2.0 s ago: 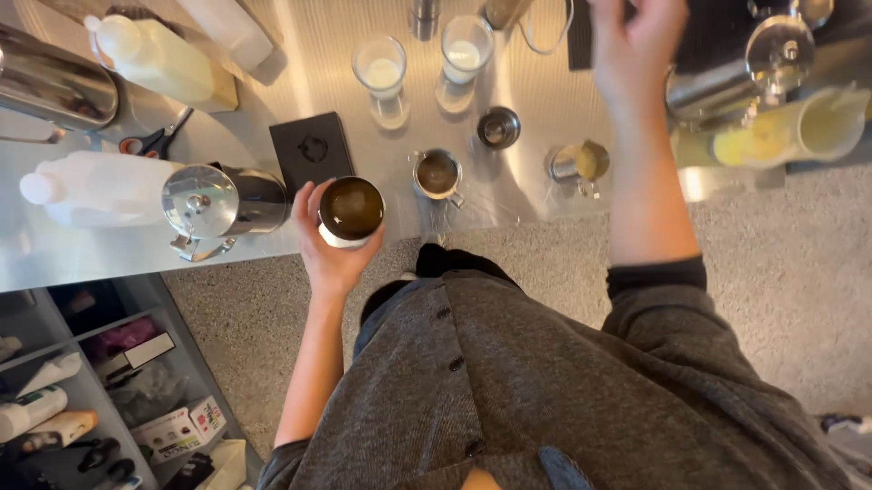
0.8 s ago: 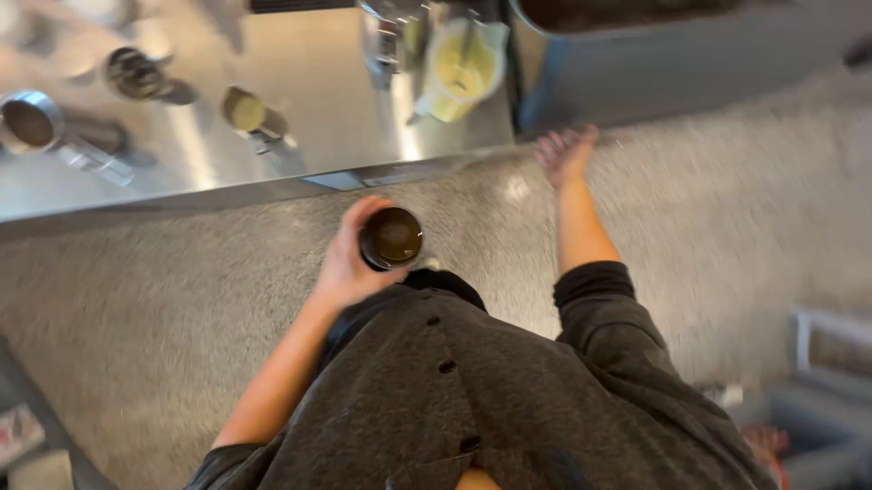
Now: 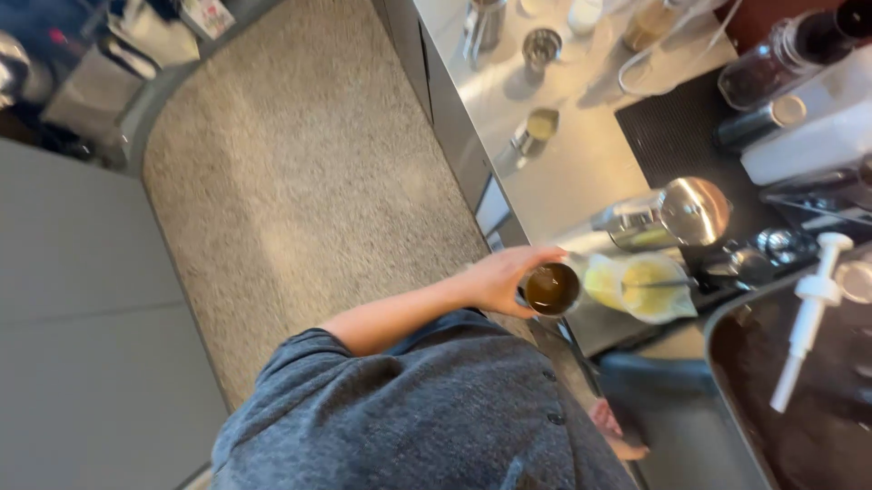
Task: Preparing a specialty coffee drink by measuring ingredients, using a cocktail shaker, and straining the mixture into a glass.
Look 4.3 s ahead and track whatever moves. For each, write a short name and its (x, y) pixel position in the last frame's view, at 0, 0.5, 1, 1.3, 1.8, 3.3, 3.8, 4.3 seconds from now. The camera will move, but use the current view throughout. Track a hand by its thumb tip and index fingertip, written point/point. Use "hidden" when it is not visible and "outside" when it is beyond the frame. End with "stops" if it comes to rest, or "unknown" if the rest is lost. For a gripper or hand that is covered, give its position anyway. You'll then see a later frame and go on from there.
steel cocktail shaker body: (549, 289) (606, 423) (599, 481) (587, 473) (590, 456) (600, 450) (592, 437) (581, 441)
metal ice scoop: hidden hidden (658, 434) (658, 434) hidden (665, 444) (672, 422) hidden
left hand: (536, 316)/(563, 252) (602, 456)/(606, 391) outside/(607, 455) outside/(591, 446) (599, 479)/(589, 434) (609, 478)/(595, 418) (601, 461)/(579, 407) (592, 460)/(572, 408)
right hand: (659, 445)/(639, 410) (696, 451)/(699, 434) outside (679, 456)/(677, 447) (620, 399)/(625, 386) (678, 450)/(679, 439) (679, 424)/(675, 416) (634, 377)/(634, 389)

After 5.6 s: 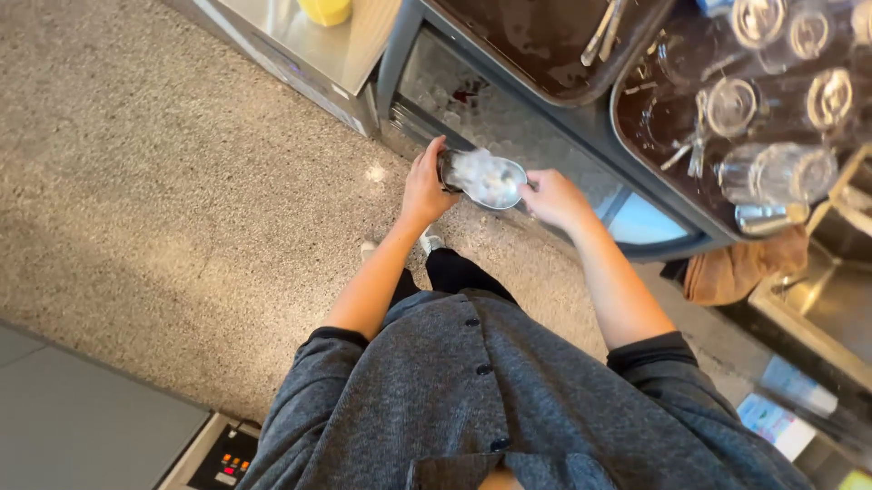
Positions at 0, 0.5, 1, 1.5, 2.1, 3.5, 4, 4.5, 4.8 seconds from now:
steel cocktail shaker body: (452, 170) (477, 165) (423, 167) (403, 186) (456, 161) (293, 170) outside outside outside
metal ice scoop: (493, 182) (538, 197) (489, 132) (486, 136) (512, 177) hidden hidden hidden hidden
gray ice machine door: hidden hidden hidden hidden hidden (534, 125) (510, 149) stops
left hand: (460, 195)/(442, 135) (489, 191)/(462, 130) (444, 191)/(396, 149) (423, 200)/(370, 172) (466, 187)/(440, 133) (327, 193)/(275, 136) outside outside outside
right hand: (519, 188)/(516, 194) (567, 211)/(559, 213) (504, 125)/(514, 128) (502, 141)/(497, 130) (542, 189)/(535, 182) (562, 159)/(558, 149) (304, 162)/(304, 151) outside outside

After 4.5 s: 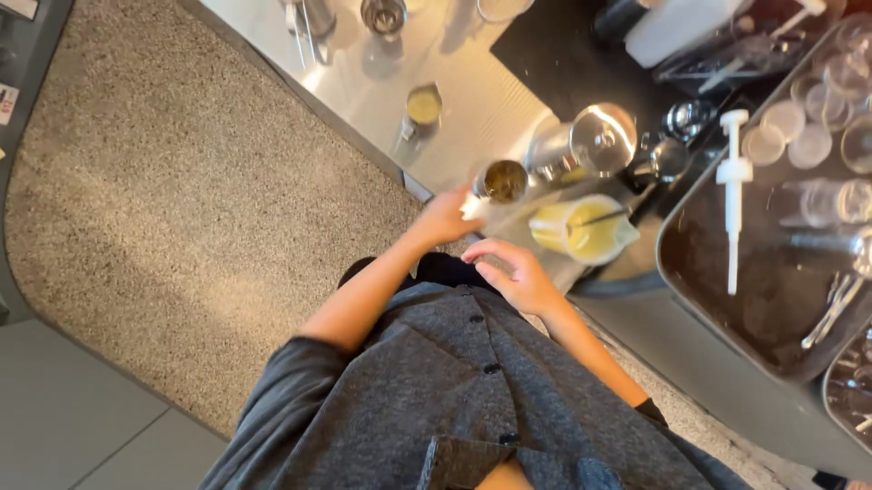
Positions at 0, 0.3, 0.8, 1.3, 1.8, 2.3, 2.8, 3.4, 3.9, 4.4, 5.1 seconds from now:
steel cocktail shaker body: (501, 182) (503, 180) (503, 180) (503, 180) (503, 180) (503, 180) (490, 184) (479, 177) (473, 190) (467, 203) (436, 182)
steel shaker strainer lid: (383, 15) (383, 15) outside (394, 6) (494, 166) (509, 164) (501, 172) hidden hidden (476, 203) (447, 181)
small steel shaker cap: hidden hidden hidden (425, 175) (511, 247) (511, 286) (533, 213) hidden hidden (480, 212) (453, 183)
left hand: (480, 223)/(477, 180) (394, 76)/(358, 34) (429, 10)/outside (416, 45)/outside (492, 186)/(516, 160) (499, 193)/(518, 145) (493, 201)/(513, 152) (482, 199)/(511, 153) (479, 205)/(509, 165) (445, 220)/(491, 183) (476, 131)/(488, 165)
right hand: (480, 270)/(470, 258) (451, 211)/(443, 208) (438, 185)/(427, 182) (458, 146)/(443, 156) (559, 242)/(534, 223) (554, 284)/(529, 269) (526, 220)/(540, 200) (487, 149)/(502, 129) (494, 105)/(520, 79) (494, 202)/(515, 192) (420, 184)/(457, 154)

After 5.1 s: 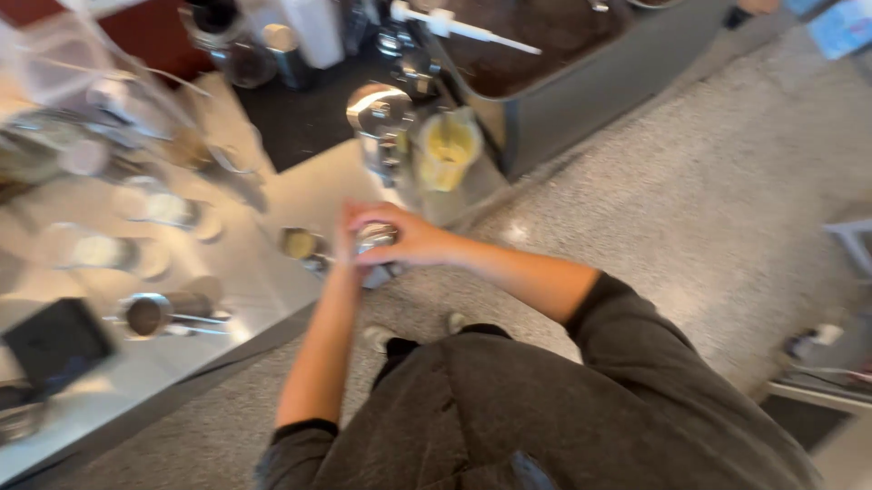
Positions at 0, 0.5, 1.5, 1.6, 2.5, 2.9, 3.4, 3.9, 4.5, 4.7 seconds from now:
steel cocktail shaker body: (375, 250) (419, 242) (389, 198) (382, 202) (341, 189) (304, 172) (294, 195) (326, 198) (316, 191) (343, 209)
steel shaker strainer lid: (376, 240) (475, 298) (430, 250) (410, 259) (390, 259) (376, 239) (373, 257) (387, 264) (380, 255) (394, 278)
small steel shaker cap: (380, 235) (495, 322) (446, 273) (422, 281) (409, 285) (409, 267) (400, 282) (410, 289) (405, 282) (413, 303)
left hand: (345, 203)/(377, 203) (392, 254)/(349, 193) (372, 184)/(318, 137) (348, 180)/(314, 142) (332, 204)/(288, 157) (329, 219)/(251, 144) (340, 230)/(248, 167) (352, 230)/(273, 176) (379, 248)/(291, 181) (379, 247)/(287, 169)
right hand: (369, 260)/(356, 222) (478, 339)/(451, 307) (446, 308)/(417, 267) (424, 314)/(376, 246) (393, 298)/(362, 233) (419, 315)/(387, 288) (405, 298)/(369, 261) (408, 301)/(376, 261) (410, 301)/(382, 263) (405, 291)/(377, 253)

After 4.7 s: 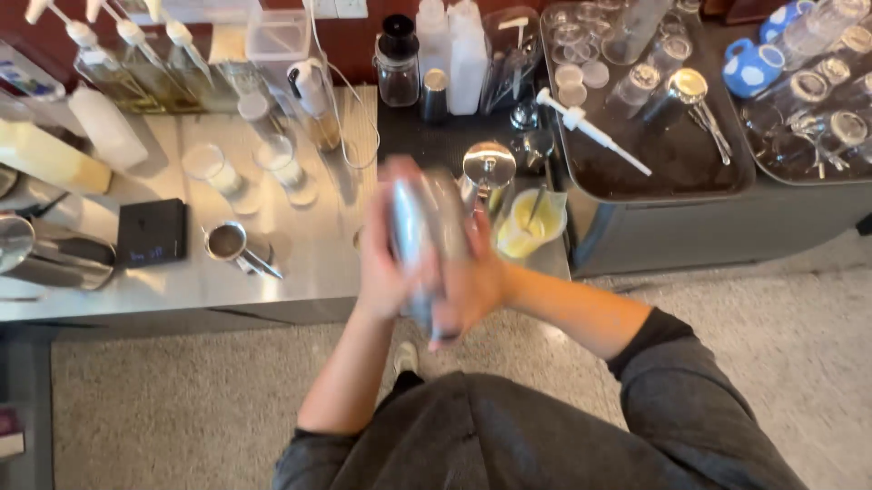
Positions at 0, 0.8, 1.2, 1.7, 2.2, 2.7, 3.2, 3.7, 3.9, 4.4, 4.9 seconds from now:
steel cocktail shaker body: (425, 225) (441, 219) (514, 214) (575, 273) (614, 245) (691, 208) (745, 160) (694, 122) (643, 163) (611, 223) (503, 266)
steel shaker strainer lid: (439, 299) (463, 221) (538, 169) (622, 219) (675, 195) (773, 164) (853, 102) (747, 73) (687, 98) (623, 159) (490, 210)
small steel shaker cap: (444, 329) (490, 220) (564, 149) (649, 205) (682, 184) (771, 156) (852, 95) (758, 69) (709, 88) (652, 149) (517, 203)
small clear drinking glass: hidden hidden hidden hidden hidden outside outside (463, 207) (429, 255) (383, 273) (346, 248)
small steel pitcher of juice: (370, 242) (370, 242) (370, 242) (370, 242) (370, 242) (370, 242) (370, 242) (370, 242) (370, 242) (347, 239) (307, 223)
left hand: (441, 266)/(402, 174) (400, 218)/(433, 210) (452, 260)/(461, 235) (454, 70)/(456, 52) outside outside outside (485, 238)/(436, 202) (450, 279)/(428, 249) (405, 302)/(381, 264) (371, 268)/(334, 240)
right hand: (439, 319)/(436, 271) (441, 258)/(475, 189) (530, 190)/(586, 141) (647, 234)/(633, 213) (684, 218)/(665, 194) (767, 187)/(742, 162) (844, 127)/(789, 101) (753, 101)/(696, 89) (692, 140)/(666, 103) (645, 177)/(631, 150) (494, 254)/(520, 188)

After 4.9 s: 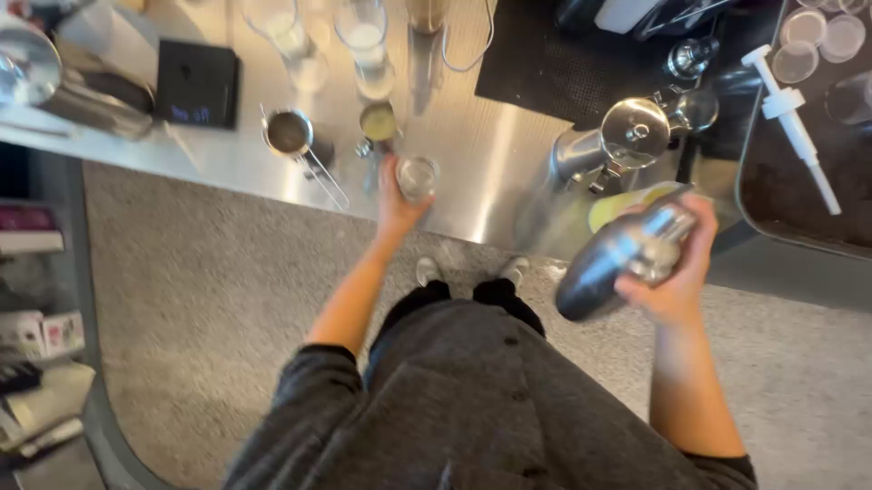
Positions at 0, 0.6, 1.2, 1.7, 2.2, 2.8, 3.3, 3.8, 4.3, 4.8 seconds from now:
steel cocktail shaker body: (604, 272) (475, 217) (481, 212) (477, 213) (475, 209) (477, 205) (477, 205) (478, 206) (486, 204) (497, 198)
steel shaker strainer lid: (657, 240) (471, 217) (477, 216) (464, 220) (464, 216) (483, 168) stops
small steel shaker cap: (677, 225) (491, 215) (496, 206) (492, 205) (492, 204) hidden hidden hidden hidden hidden
small clear drinking glass: (416, 177) (408, 176) (408, 176) (408, 176) (408, 176) (408, 176) (408, 176) (415, 196) (434, 206) (450, 201)
left hand: (429, 197)/(397, 154) (486, 241)/(456, 183) (493, 240)/(476, 188) (490, 227)/(478, 185) (484, 232)/(467, 173) (435, 240)/(417, 213) (419, 215)/(384, 184) (423, 212)/(397, 177) (433, 229)/(423, 186) (451, 219)/(442, 178)
right hand: (620, 277)/(687, 203) (464, 222)/(485, 196) (469, 207)/(475, 209) (465, 241)/(490, 196) (471, 227)/(501, 184) (488, 139)/(485, 160) (534, 189)/(529, 187) (454, 226)/(493, 187) (477, 231)/(509, 189) (498, 224)/(516, 182)

